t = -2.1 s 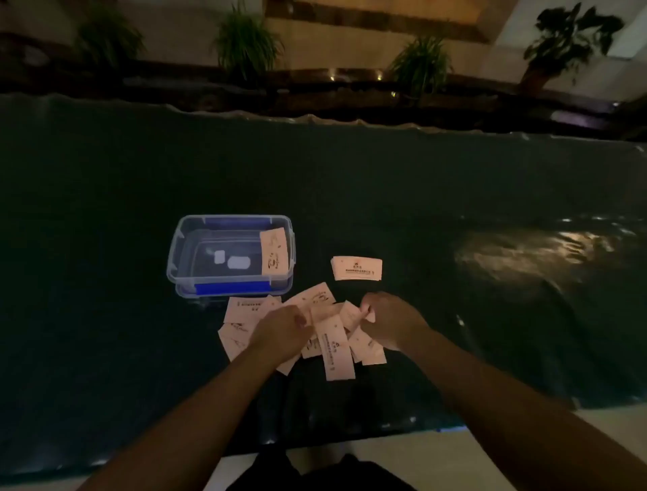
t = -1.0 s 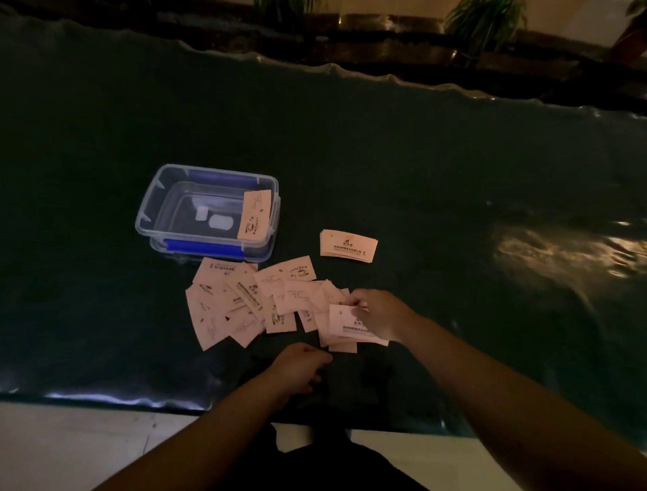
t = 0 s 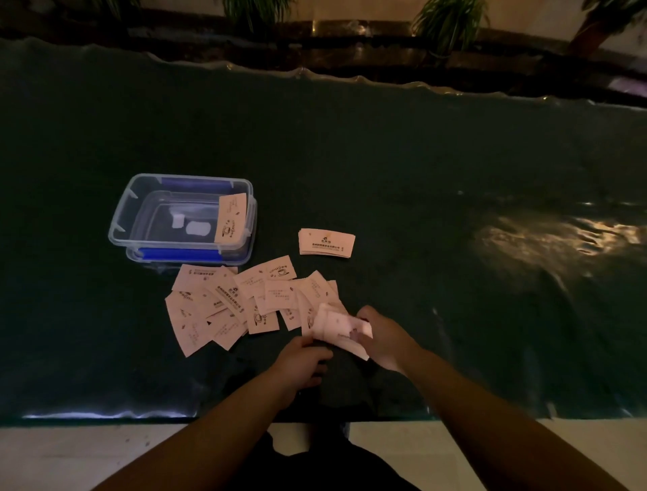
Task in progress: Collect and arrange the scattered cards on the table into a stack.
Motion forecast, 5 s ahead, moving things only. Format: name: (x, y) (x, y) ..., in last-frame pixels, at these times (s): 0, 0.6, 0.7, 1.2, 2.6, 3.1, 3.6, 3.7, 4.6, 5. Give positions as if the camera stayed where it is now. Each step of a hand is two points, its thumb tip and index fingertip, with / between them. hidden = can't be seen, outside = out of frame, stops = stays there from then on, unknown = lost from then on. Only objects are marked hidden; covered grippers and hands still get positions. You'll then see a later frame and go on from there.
bunch of pink printed cards: (342, 329) (325, 307) (325, 304) (333, 303) (307, 305) (298, 280) (289, 284) (289, 284) (299, 308) (274, 301)
left hand: (330, 353)/(314, 340) (317, 333)/(313, 312) (322, 335)/(321, 311) (330, 349)/(327, 321) (308, 320)/(306, 298) (294, 321)/(282, 315) (293, 324)/(286, 313) (293, 325)/(288, 312) (287, 315)/(282, 304) (240, 297)/(221, 294)
right hand: (353, 330)/(357, 324) (335, 308)/(344, 306) (332, 310)/(345, 302) (330, 319)/(343, 304) (299, 309)/(306, 292) (294, 281)/(281, 258) (291, 288)/(283, 264) (291, 289)/(285, 269) (292, 302)/(302, 293) (272, 288)/(276, 285)

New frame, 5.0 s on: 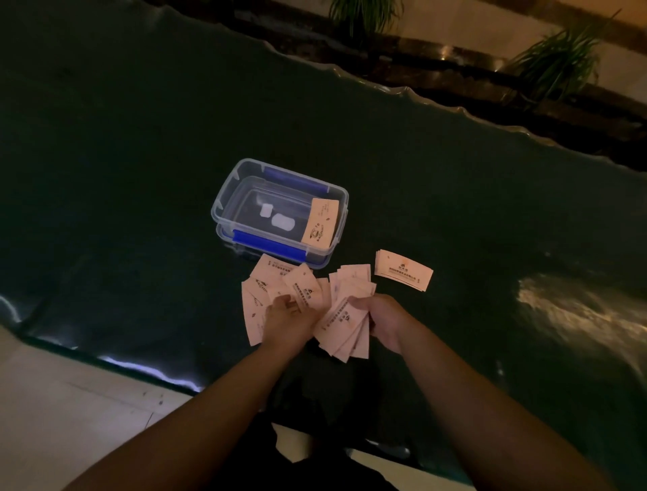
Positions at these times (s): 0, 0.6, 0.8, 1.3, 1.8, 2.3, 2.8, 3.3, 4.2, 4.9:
bunch of pink printed cards: (346, 316) (346, 309) (354, 315) (343, 309) (336, 326) (327, 341) (322, 323) (311, 320) (340, 323) (333, 327)
left hand: (321, 305)/(298, 294) (346, 306)/(334, 299) (352, 321)/(352, 315) (297, 317)/(294, 283) (294, 348)/(278, 310) (286, 339)/(286, 308) (295, 319)/(287, 303) (299, 317)/(300, 301) (279, 310)/(281, 271) (257, 321)/(277, 285)
right hand: (348, 303)/(349, 299) (342, 295)/(355, 286) (349, 309)/(359, 290) (342, 306)/(339, 289) (329, 324)/(325, 303) (322, 348)/(313, 300) (321, 316)/(325, 295) (302, 308)/(314, 294) (340, 307)/(345, 299) (333, 311)/(335, 302)

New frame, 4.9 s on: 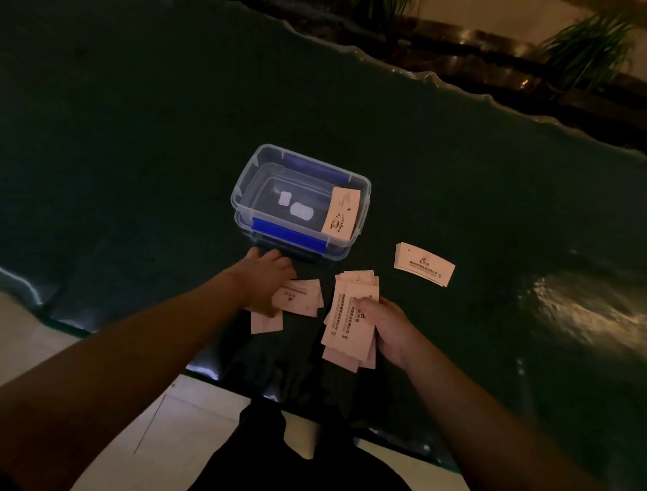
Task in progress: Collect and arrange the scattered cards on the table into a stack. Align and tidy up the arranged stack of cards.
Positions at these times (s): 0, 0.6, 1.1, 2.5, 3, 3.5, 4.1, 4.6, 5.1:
bunch of pink printed cards: (352, 320) (352, 322) (345, 321) (363, 282) (438, 269) (433, 259) (433, 261) (426, 272) (420, 275)
left hand: (275, 311)/(295, 276) (244, 303)/(288, 290) (278, 312)/(275, 288) (367, 274)/(365, 262) (449, 273)/(436, 268) (447, 251)/(419, 274) (435, 253)/(398, 239) (433, 263)/(416, 260) (427, 262)/(410, 249)
right hand: (352, 305)/(354, 295) (355, 306)/(354, 296) (349, 304)/(344, 294) (391, 278)/(365, 275) (456, 273)/(469, 271) (444, 251)/(458, 253) (451, 256)/(456, 261) (442, 269)/(435, 274) (425, 290)/(415, 271)

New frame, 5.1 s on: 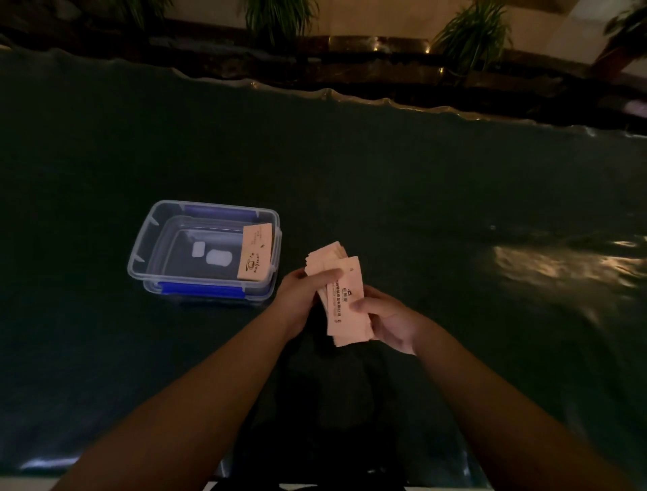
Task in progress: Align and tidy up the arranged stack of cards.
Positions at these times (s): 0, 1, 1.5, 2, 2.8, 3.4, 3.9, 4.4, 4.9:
bunch of pink printed cards: (342, 296) (329, 302) (323, 299) (323, 304) (316, 292) (307, 317) (306, 322) (308, 318) (303, 321)
left hand: (342, 283)/(330, 271) (337, 338)/(317, 267) (332, 335)/(316, 269) (329, 335)/(322, 281) (321, 328)/(316, 284) (293, 352)/(283, 290) (297, 358)/(282, 282) (298, 345)/(281, 279) (291, 353)/(271, 288)
right hand: (347, 312)/(341, 291) (316, 334)/(338, 274) (316, 337)/(338, 263) (321, 335)/(325, 265) (323, 342)/(337, 291) (318, 356)/(334, 286) (320, 355)/(335, 284) (317, 347)/(335, 281) (316, 350)/(343, 283)

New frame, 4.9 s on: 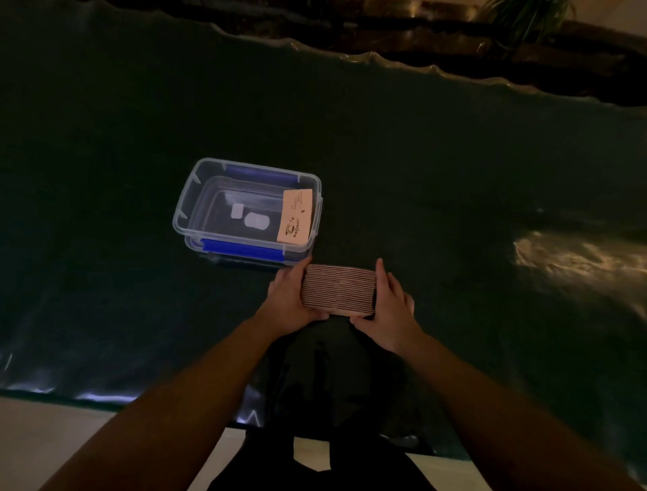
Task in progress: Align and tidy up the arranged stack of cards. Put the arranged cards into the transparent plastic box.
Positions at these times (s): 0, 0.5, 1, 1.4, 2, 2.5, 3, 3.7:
bunch of pink printed cards: (339, 290) (342, 290) (336, 288) (325, 278) (237, 184) (246, 198) (253, 204) (252, 201)
left hand: (327, 319)/(308, 254) (331, 316)/(316, 260) (326, 314)/(310, 261) (311, 309)/(301, 256) (227, 180)/(226, 163) (244, 178)/(248, 184) (254, 193)/(258, 200) (248, 187)/(244, 196)
right hand: (349, 319)/(382, 255) (352, 317)/(375, 257) (348, 317)/(364, 263) (341, 317)/(348, 263) (245, 194)/(266, 165) (235, 189)/(254, 193) (236, 207)/(254, 204) (251, 202)/(258, 202)

